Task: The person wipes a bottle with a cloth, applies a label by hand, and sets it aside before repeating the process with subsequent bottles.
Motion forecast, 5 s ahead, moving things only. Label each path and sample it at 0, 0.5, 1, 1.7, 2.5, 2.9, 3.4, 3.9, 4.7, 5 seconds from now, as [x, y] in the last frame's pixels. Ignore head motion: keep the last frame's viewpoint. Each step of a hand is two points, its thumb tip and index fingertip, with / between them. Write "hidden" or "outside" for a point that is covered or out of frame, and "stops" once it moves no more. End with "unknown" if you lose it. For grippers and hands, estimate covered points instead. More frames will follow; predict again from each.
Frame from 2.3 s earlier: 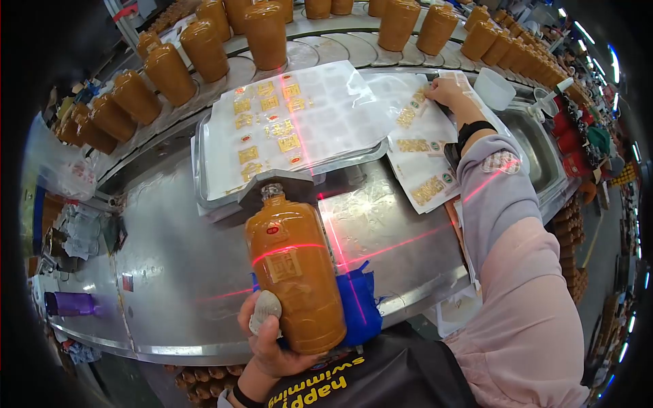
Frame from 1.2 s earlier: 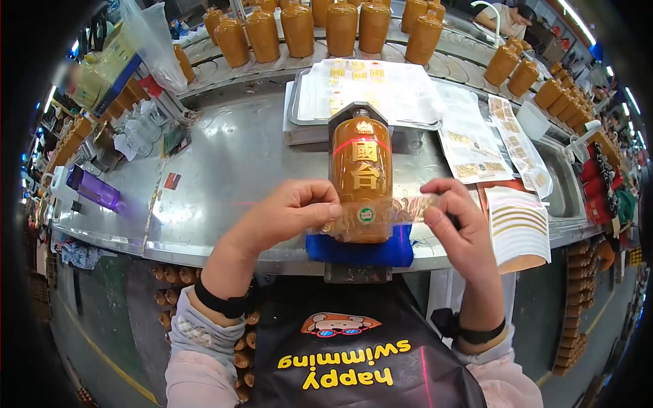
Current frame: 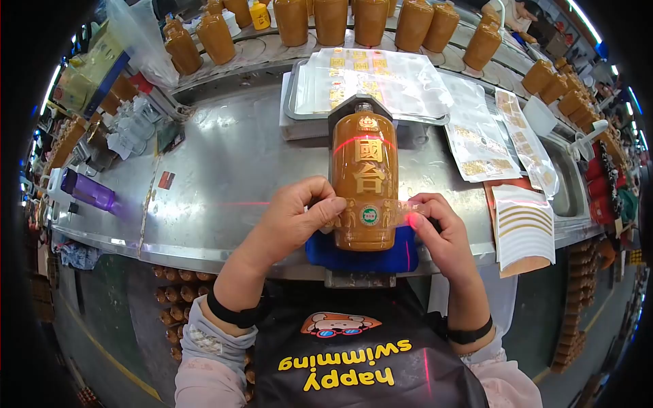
dark green scraper: [434, 223] [416, 215] [416, 214] [414, 216] [372, 266] [408, 230] [408, 232] [406, 232] [410, 221] [408, 231]
left hand: [342, 202]/[331, 212] [342, 202]/[331, 212] [336, 202]/[325, 187] [355, 221]/[329, 171] [347, 217]/[328, 168] [352, 231]/[327, 170] [363, 254]/[366, 217] [372, 245]/[340, 182] [375, 251]/[358, 190] [372, 248]/[354, 190]
right hand: [413, 219]/[412, 220] [385, 219]/[400, 213] [387, 219]/[401, 213] [385, 225]/[402, 212] [384, 251]/[380, 236] [404, 215]/[409, 205] [402, 218]/[405, 211] [403, 219]/[404, 210] [419, 207]/[425, 179] [412, 213]/[413, 203]

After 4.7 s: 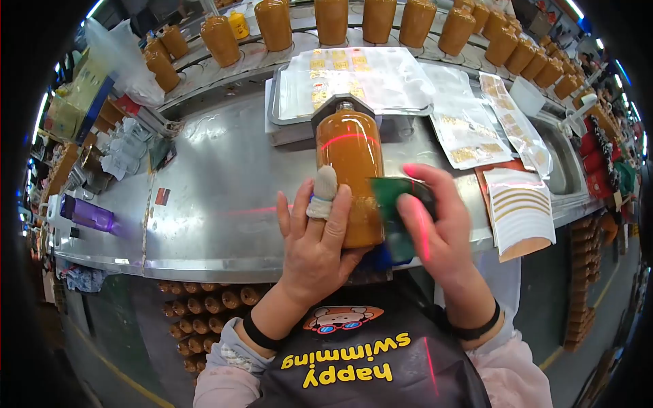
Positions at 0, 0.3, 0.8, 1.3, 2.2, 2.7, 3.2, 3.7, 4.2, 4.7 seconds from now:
gold patterned label with green emblem: [360, 209] [360, 209] [337, 205] [349, 209] [356, 211] [354, 208] [357, 209] [360, 210] [358, 205] [350, 206]
dark green scraper: [396, 214] [400, 224] [410, 217] [367, 222] [394, 198] [393, 213] [396, 214] [401, 210] [374, 237] [372, 213]
left hand: [367, 247]/[343, 189] [364, 244]/[339, 189] [368, 241]/[404, 218] [343, 242]/[317, 185] [354, 243]/[306, 175] [357, 209]/[313, 161] [377, 250]/[372, 210] [346, 245]/[302, 186] [357, 243]/[310, 183] [362, 243]/[313, 179]
right hand: [404, 200]/[407, 171] [402, 205]/[402, 196] [406, 206]/[409, 192] [381, 237]/[378, 221] [387, 188]/[389, 180] [391, 195]/[390, 193] [390, 198]/[389, 195] [396, 196]/[397, 191] [364, 245]/[362, 225] [370, 197]/[378, 189]

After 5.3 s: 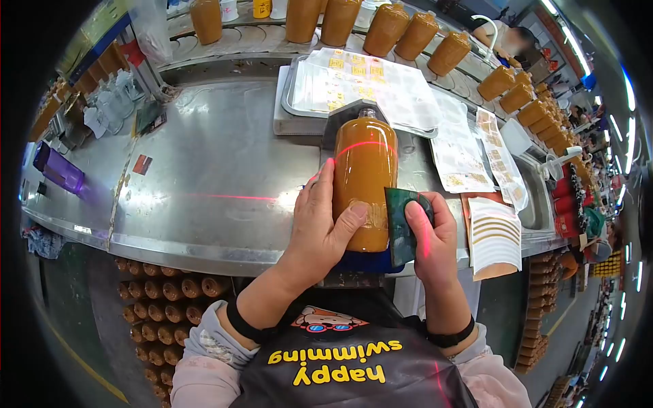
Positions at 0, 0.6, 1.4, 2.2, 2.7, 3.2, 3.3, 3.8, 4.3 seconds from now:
gold patterned label with green emblem: [372, 214] [371, 215] [369, 211] [356, 209] [385, 217] [385, 217] [385, 217] [385, 217] [375, 212]
dark green scraper: [404, 222] [405, 224] [465, 221] [499, 245] [496, 266] [498, 269] [505, 265] [493, 253] [442, 247]
thin gold strip: hidden hidden [509, 248] [485, 252] [490, 259] [501, 261] [505, 259] [493, 270] [419, 279]
left hand: [363, 208]/[327, 164] [364, 214]/[332, 162] [362, 248]/[331, 189] [359, 244]/[326, 187] [433, 290]/[450, 263] [472, 249]/[465, 244] [472, 250]/[465, 245] [461, 274]/[463, 264] [360, 253]/[353, 205]
right hand: [408, 202]/[406, 203] [410, 206]/[406, 205] [462, 228]/[464, 206] [482, 254]/[483, 242] [477, 280]/[486, 263] [481, 278]/[491, 263] [488, 273]/[496, 258] [476, 266]/[479, 264] [415, 274]/[420, 268]

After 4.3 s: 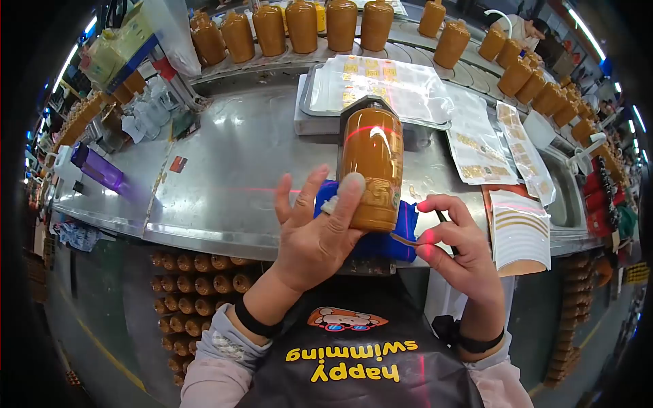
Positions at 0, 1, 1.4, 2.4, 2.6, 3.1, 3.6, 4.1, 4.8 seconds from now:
dark green scraper: [445, 224] [418, 219] [419, 219] [418, 229] [419, 230] [419, 228] [418, 226] [415, 227] [423, 228]
thin gold strip: [400, 239] [360, 218] [371, 221] [366, 220] [373, 221] [378, 220] [380, 221] [385, 220] [395, 223]
left hand: [363, 232]/[350, 181] [347, 217]/[333, 199] [358, 222]/[338, 190] [345, 218]/[329, 183] [363, 219]/[334, 179] [364, 217]/[334, 177] [366, 218]/[334, 178] [368, 252]/[377, 243] [358, 252]/[364, 254]
right hand: [418, 253]/[422, 247] [390, 233]/[397, 230] [396, 231]/[400, 229] [392, 231]/[399, 229] [393, 230]/[399, 229] [394, 229]/[400, 230] [393, 228]/[402, 230] [387, 230]/[401, 230] [400, 230]/[403, 233]

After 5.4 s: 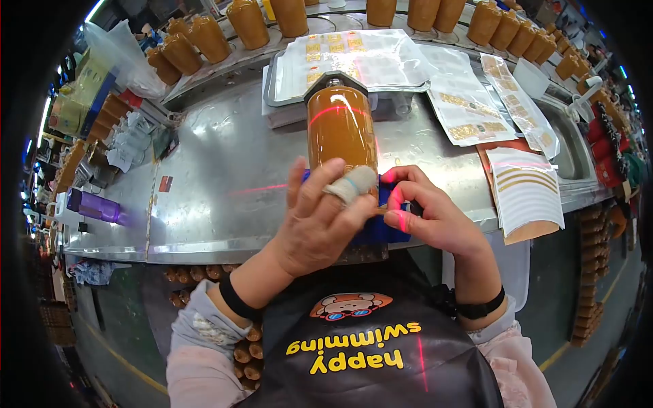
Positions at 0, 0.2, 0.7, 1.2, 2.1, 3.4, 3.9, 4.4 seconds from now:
gold patterned label with green emblem: [357, 181] [363, 181] [362, 182] [353, 182] [332, 185] [342, 182] [338, 181] [332, 184]
dark green scraper: [414, 207] [417, 205] [433, 205] [431, 204] [430, 200] [425, 200] [424, 200] [420, 198]
thin gold strip: [381, 210] [363, 213] [385, 212] [382, 211] [377, 211] stops
left hand: [361, 219]/[366, 211] [349, 216]/[342, 203] [343, 241]/[356, 244] [342, 238]/[351, 243] [337, 235]/[346, 240] [336, 236]/[346, 239] [338, 244]/[349, 242] [339, 239]/[353, 242]
right hand: [387, 221]/[394, 214] [391, 219]/[398, 216] [410, 214]/[419, 216] [407, 216]/[418, 215] [405, 208]/[415, 212] [400, 210]/[411, 211] [397, 210]/[409, 211] [392, 206]/[403, 206]

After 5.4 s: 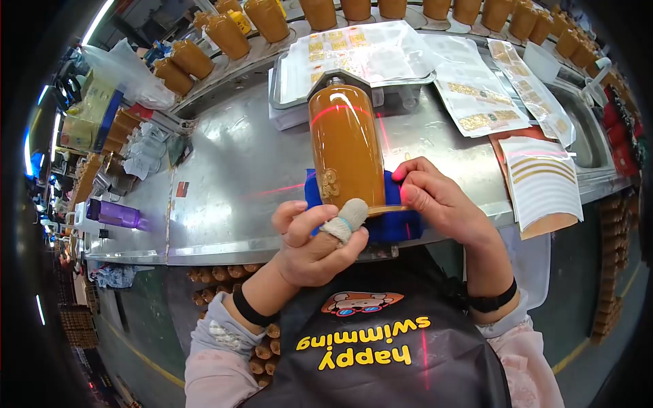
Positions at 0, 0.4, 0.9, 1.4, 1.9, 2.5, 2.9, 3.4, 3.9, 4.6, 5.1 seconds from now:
gold patterned label with green emblem: [330, 185] [348, 182] [374, 180] [360, 178] [361, 178] [361, 178] [359, 177] [362, 177] [360, 177] [363, 176] hidden
dark green scraper: [420, 198] [417, 199] [419, 196] [405, 206] [403, 206] [403, 208] [402, 208] [401, 209] [400, 209] [405, 209] [383, 206]
thin gold strip: [384, 209] [369, 211] [355, 214] [361, 213] [367, 213] [372, 213] [362, 212] [370, 212] hidden hidden hidden
left hand: [348, 238]/[359, 239] [360, 215]/[354, 180] [353, 220]/[320, 177] [339, 209]/[312, 159] [350, 204]/[313, 156] [358, 240]/[364, 228] [344, 243]/[340, 220] [353, 241]/[354, 214] [363, 247]/[370, 220] [373, 238]/[390, 214] [355, 213]/[336, 162]
right hand: [397, 202]/[409, 204] [391, 216]/[406, 207] [392, 209]/[405, 201] [382, 223]/[394, 201] [381, 222]/[394, 202] [380, 221]/[394, 204] [377, 223]/[393, 206] [377, 221]/[395, 207] [375, 222]/[392, 208] [385, 212]/[392, 193] [384, 193]/[388, 173]

